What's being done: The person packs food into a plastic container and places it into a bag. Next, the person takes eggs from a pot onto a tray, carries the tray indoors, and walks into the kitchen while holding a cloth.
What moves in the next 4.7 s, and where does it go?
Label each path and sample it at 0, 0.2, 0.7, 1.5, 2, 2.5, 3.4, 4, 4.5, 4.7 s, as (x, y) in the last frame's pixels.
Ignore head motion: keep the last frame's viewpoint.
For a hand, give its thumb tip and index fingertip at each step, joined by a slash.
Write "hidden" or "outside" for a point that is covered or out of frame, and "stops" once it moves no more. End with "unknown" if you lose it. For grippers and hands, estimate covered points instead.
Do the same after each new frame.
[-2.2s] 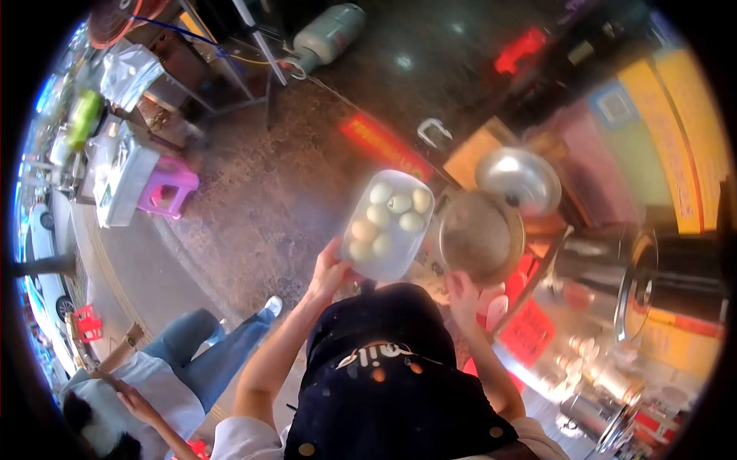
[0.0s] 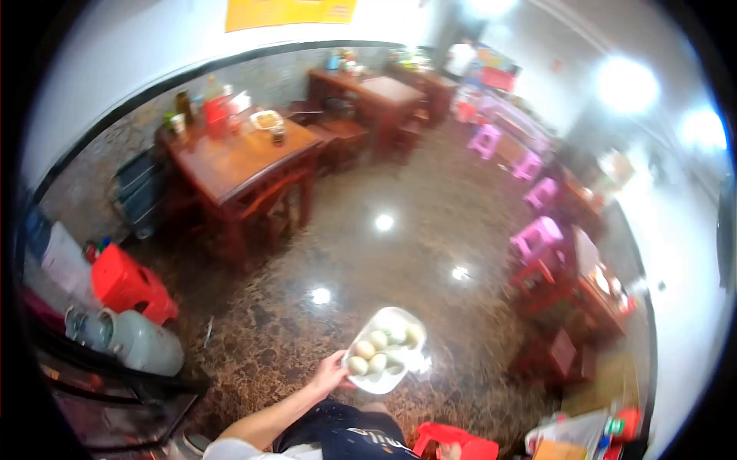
white plastic tray of eggs: (383, 350) (424, 247) (451, 146) (468, 96) (466, 82) (466, 76) (464, 71) (471, 72) (480, 75) (484, 77)
left hand: (354, 369)/(355, 354) (396, 279)/(394, 270) (433, 167)/(431, 164) (458, 102)/(458, 102) (459, 89)/(458, 89) (461, 81)/(460, 81) (461, 74)/(460, 74) (467, 73)/(466, 73) (476, 75)/(476, 76) (481, 77)/(480, 77)
right hand: (448, 431)/(441, 432) (448, 374)/(444, 378) (484, 182)/(483, 183) (484, 154)/(484, 155) (483, 134)/(483, 136) (483, 114)/(484, 115) (485, 105)/(485, 107) (477, 87)/(477, 88) (487, 88)/(486, 89) (492, 85)/(492, 86)

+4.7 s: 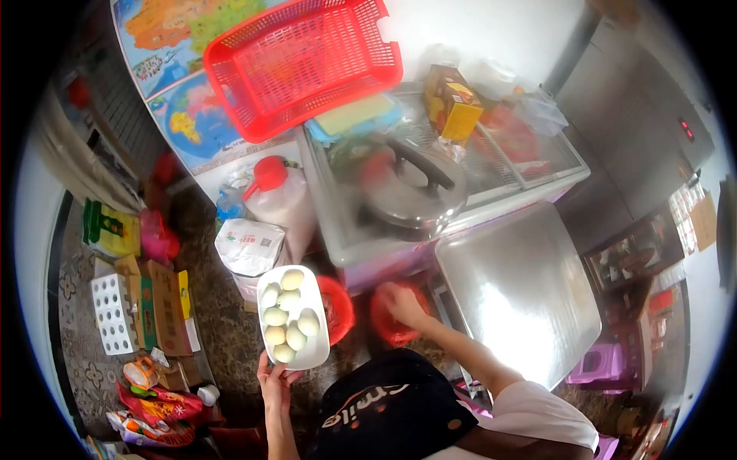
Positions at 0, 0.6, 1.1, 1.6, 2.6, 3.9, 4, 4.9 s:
white plastic tray of eggs: (293, 317) (320, 224) (339, 188) (370, 170) (389, 162) (301, 171) (301, 171) hidden
steel pressure cooker with black handle: (413, 185) (417, 180) (421, 178) (441, 169) (433, 165) (316, 190) (316, 190) hidden
sliding glass freezer lid: (386, 184) (383, 176) (407, 165) (430, 156) (425, 158) (304, 168) (304, 168) hidden
left hand: (283, 361)/(276, 346) (300, 263)/(295, 248) (314, 212)/(317, 202) (345, 186)/(351, 178) (369, 183)/(367, 183) (182, 377)/(184, 376) (168, 355)/(171, 355) (117, 148)/(118, 146)
right hand: (382, 296)/(381, 290) (370, 206)/(368, 175) (388, 214)/(380, 179) (422, 212)/(411, 179) (414, 211)/(404, 178) (194, 285)/(195, 279) (198, 281)/(201, 277) (137, 130)/(138, 128)

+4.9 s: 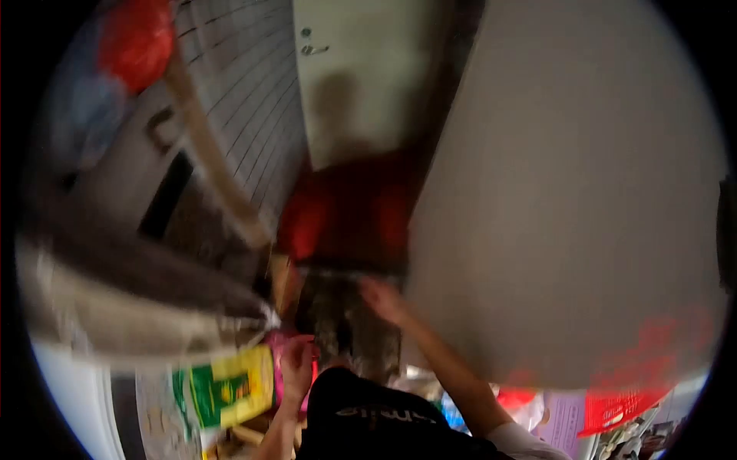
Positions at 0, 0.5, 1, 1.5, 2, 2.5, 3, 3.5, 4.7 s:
left hand: (308, 347)/(311, 340) (357, 32)/(353, 34) outside (475, 55)/(481, 57) (529, 70)/(529, 75) (539, 51)/(536, 50) (560, 55)/(557, 55) (545, 58)/(542, 59) (545, 60)/(542, 61)
right hand: (361, 292)/(361, 282) (406, 196)/(406, 198) (419, 70)/(420, 73) (468, 134)/(468, 140) (580, 105)/(578, 111) (603, 118)/(602, 124) (607, 80)/(605, 82) (594, 96)/(594, 98) (575, 99)/(576, 102)

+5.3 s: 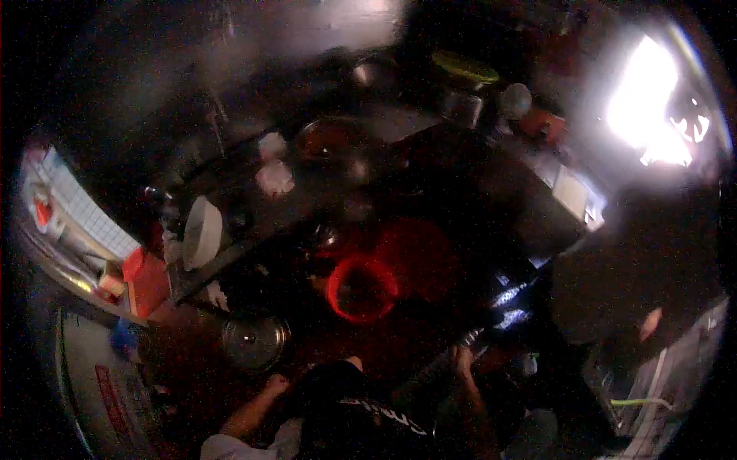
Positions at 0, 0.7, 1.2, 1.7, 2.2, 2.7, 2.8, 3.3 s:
small white cloth: hidden hidden hidden (426, 219) (491, 332) (466, 377) (485, 364) (525, 318)
left hand: (289, 377)/(285, 381) (290, 319)/(291, 318) (324, 342)/(322, 344) (351, 324)/(349, 326) (464, 326)/(463, 336) (469, 371)/(469, 371) (490, 359)/(486, 354) (527, 315)/(524, 317)
right hand: (457, 343)/(453, 351) (425, 206)/(427, 208) (417, 144)/(415, 135) (427, 211)/(428, 209) (476, 349)/(481, 339) (531, 422)/(528, 419) (535, 410)/(533, 408) (527, 378)/(524, 377)

